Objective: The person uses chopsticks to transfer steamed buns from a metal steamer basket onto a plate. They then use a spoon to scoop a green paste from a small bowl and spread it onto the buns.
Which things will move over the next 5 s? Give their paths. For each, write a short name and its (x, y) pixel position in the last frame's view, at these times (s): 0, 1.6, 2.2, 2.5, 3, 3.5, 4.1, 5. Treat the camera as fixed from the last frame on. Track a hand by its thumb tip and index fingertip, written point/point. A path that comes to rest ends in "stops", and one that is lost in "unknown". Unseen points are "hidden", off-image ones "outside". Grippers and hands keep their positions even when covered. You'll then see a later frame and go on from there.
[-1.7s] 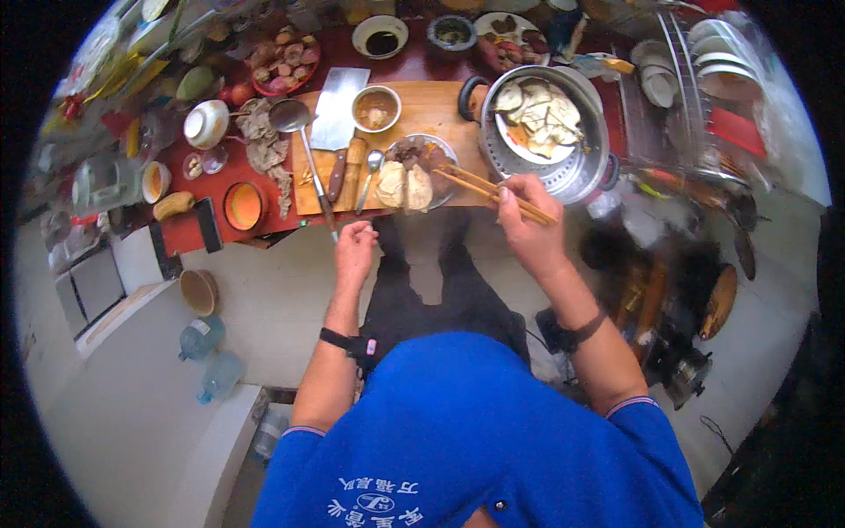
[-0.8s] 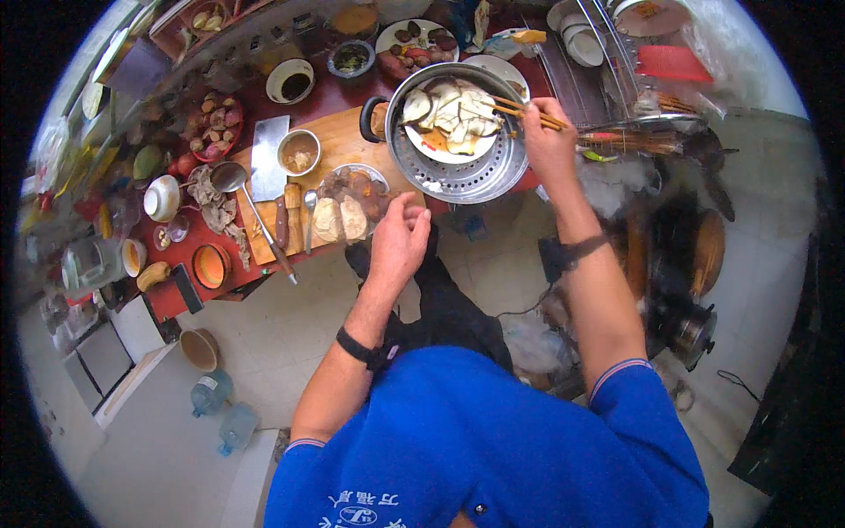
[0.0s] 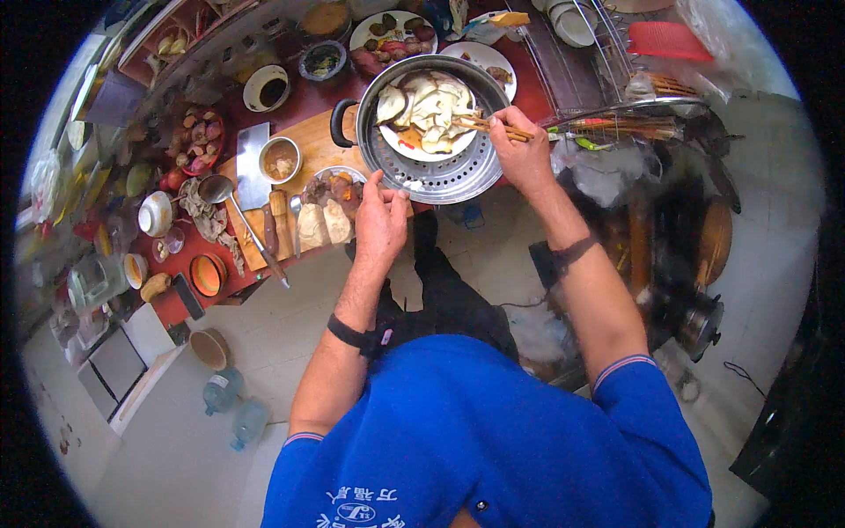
pair of wooden chopsticks: (495, 127) (460, 120) (496, 114) (488, 95) (516, 103) (576, 101) (619, 166) (511, 107)
left hand: (401, 192)/(379, 172) (334, 217)/(321, 204) (280, 203)/(272, 199) (256, 174)/(249, 169) (208, 261)/(209, 255) (265, 255)/(265, 248) (328, 227)/(328, 216) (286, 298)/(285, 289)
right hand: (493, 120)/(495, 121) (455, 111)/(455, 110) (506, 106)/(501, 107) (490, 83)/(493, 89) (527, 88)/(527, 95) (599, 91)/(591, 89) (635, 166)/(624, 161) (518, 95)/(515, 104)

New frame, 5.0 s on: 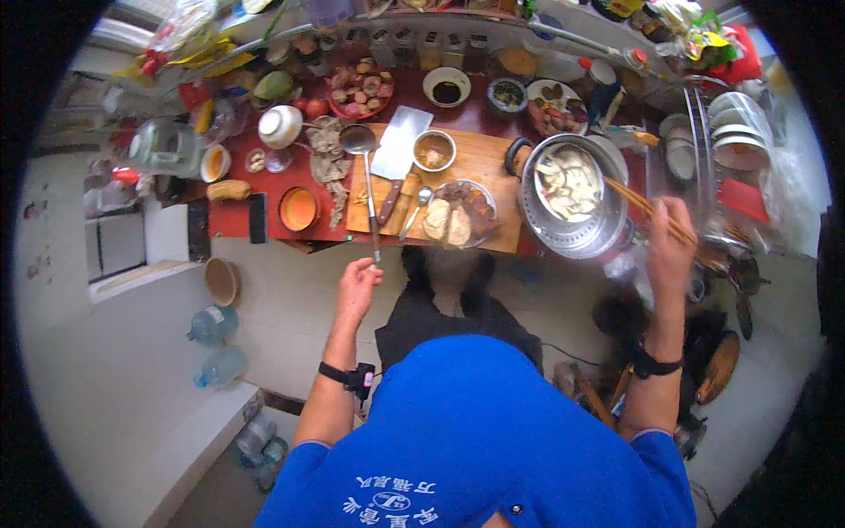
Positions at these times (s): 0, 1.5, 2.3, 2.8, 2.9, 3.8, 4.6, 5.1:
pair of wooden chopsticks: (651, 209) (629, 286) (594, 292) (591, 281) (588, 272) (436, 146) (433, 156) (433, 156)
dark stone mortar bowl: (507, 95) (507, 95) (509, 95) (509, 95) (499, 99) (318, 313) (301, 314) (301, 321)
left hand: (372, 268)/(372, 260) (463, 107)/(453, 110) (487, 99)/(489, 105) (489, 111)/(497, 109) (476, 122)/(486, 115) (322, 333)/(328, 319) (308, 333)/(310, 318) (304, 341)/(306, 326)
right hand: (659, 203)/(653, 208) (620, 284)/(616, 289) (589, 296)/(589, 300) (584, 282)/(584, 285) (586, 273)/(582, 278) (438, 179)/(429, 163) (413, 251)/(418, 248) (420, 238)/(418, 249)

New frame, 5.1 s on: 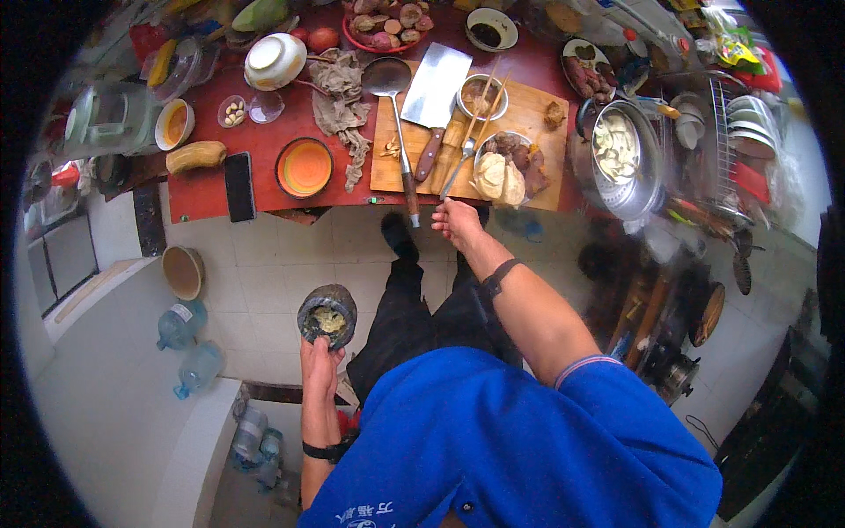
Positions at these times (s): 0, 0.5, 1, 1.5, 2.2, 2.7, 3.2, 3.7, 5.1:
dark stone mortar bowl: (327, 317) (343, 308) (350, 307) (351, 303) (433, 241) (515, 214) (546, 195) (588, 182) (589, 174)
small metal spoon: (456, 169) (452, 165) (451, 164) (459, 195) (488, 272) (584, 248) (564, 211) (599, 191) (643, 185)
left hand: (327, 337)/(323, 318) (340, 329)/(336, 310) (345, 328)/(342, 309) (347, 323)/(346, 302) (423, 262)/(411, 237) (504, 233)/(486, 215) (532, 216)/(530, 195) (535, 198)/(517, 179) (537, 141)/(571, 133)
right hand: (444, 196)/(438, 207) (439, 191)/(433, 200) (435, 184)/(425, 196) (450, 222)/(449, 234) (515, 302)/(517, 302) (600, 271)/(598, 278) (576, 253)/(579, 189) (592, 201)/(568, 140) (641, 232)/(645, 216)

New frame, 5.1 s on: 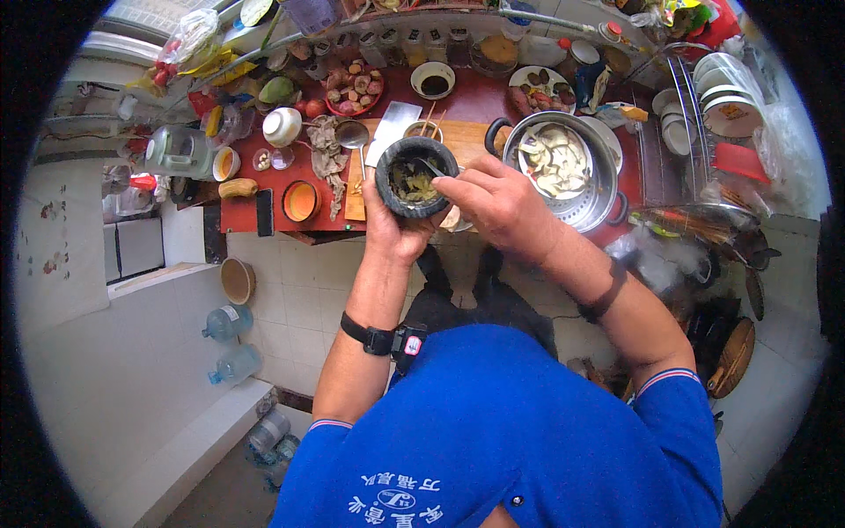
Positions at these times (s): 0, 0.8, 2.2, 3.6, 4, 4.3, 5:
dark stone mortar bowl: (417, 178) (478, 162) (481, 141) (499, 160) (511, 161) stops
small metal spoon: (436, 172) (502, 183) (585, 161) (536, 162) (545, 160) stops
left hand: (370, 164)/(413, 151) (444, 138)/(469, 143) (441, 123)/(482, 116) (464, 140)/(505, 136) (468, 134)/(511, 134) (465, 135)/(512, 136) (461, 132)/(511, 134)
right hand: (463, 217)/(447, 198) (520, 193)/(508, 185) (606, 199)/(605, 178) (552, 202)/(549, 183) (560, 206)/(556, 181) stops

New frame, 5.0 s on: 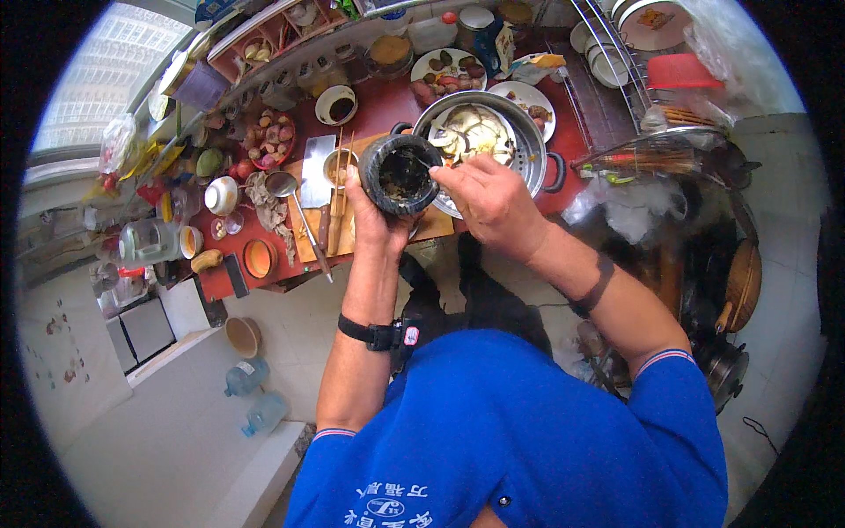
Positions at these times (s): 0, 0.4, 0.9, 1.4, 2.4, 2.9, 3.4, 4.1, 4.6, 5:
dark stone mortar bowl: (400, 174) (416, 167) (416, 155) (396, 171) (400, 174) (403, 172) (389, 174) (387, 182) (389, 183) (395, 181)
small metal spoon: (424, 165) (429, 190) (473, 158) (480, 141) (423, 168) (454, 169) (504, 147) (412, 180) (411, 163) (404, 176)
left hand: (341, 165)/(398, 143) (365, 158)/(407, 143) (373, 144)/(401, 138) (347, 164)/(387, 150) (349, 169)/(394, 148) (353, 172)/(396, 151) (343, 172)/(383, 149) (331, 176)/(378, 152) (339, 182)/(381, 160) (346, 180)/(389, 160)
right hand: (455, 202)/(438, 180) (458, 206)/(446, 198) (520, 163)/(497, 159) (490, 158)/(483, 143) (445, 199)/(437, 178) (502, 171)/(478, 168) (532, 153)/(521, 148) (449, 221)/(436, 204) (439, 197)/(428, 175) (432, 205)/(422, 186)

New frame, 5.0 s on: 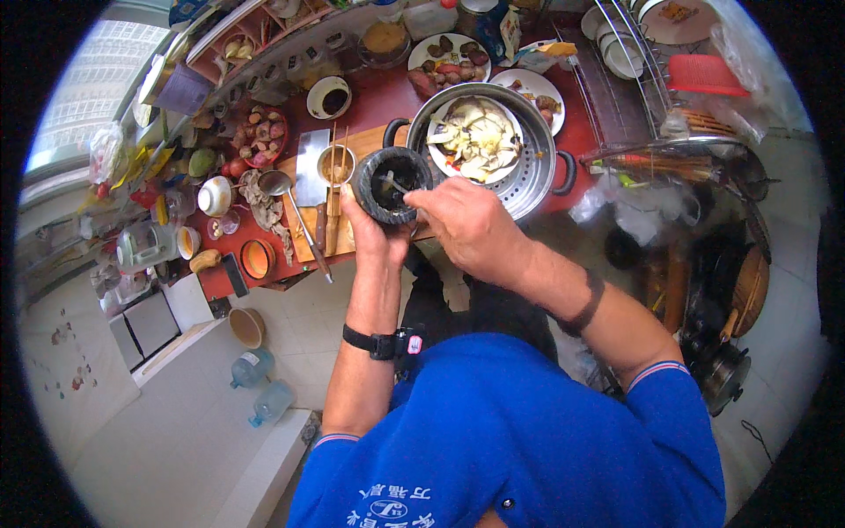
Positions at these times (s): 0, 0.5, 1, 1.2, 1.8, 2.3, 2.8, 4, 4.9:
dark stone mortar bowl: (392, 185) (392, 184) (372, 195) (365, 211) (326, 310) (259, 312) (230, 269) (244, 236) (243, 242)
small metal spoon: (399, 187) (423, 180) (492, 143) (493, 154) (493, 171) (516, 155) (529, 156) (528, 132) (217, 243)
left hand: (339, 186)/(385, 161) (340, 184)/(383, 160) (329, 191)/(368, 169) (325, 208)/(362, 186) (299, 318)/(319, 293) (246, 319)/(254, 300) (214, 269)/(228, 255) (233, 236)/(249, 228) (228, 242)/(244, 231)
right hand: (430, 219)/(419, 199) (467, 175)/(441, 177) (515, 156)/(507, 140) (505, 172)/(499, 158) (511, 182)/(502, 170) (523, 160)/(519, 156) (542, 156)/(539, 151) (539, 137)/(540, 130) (232, 247)/(224, 238)

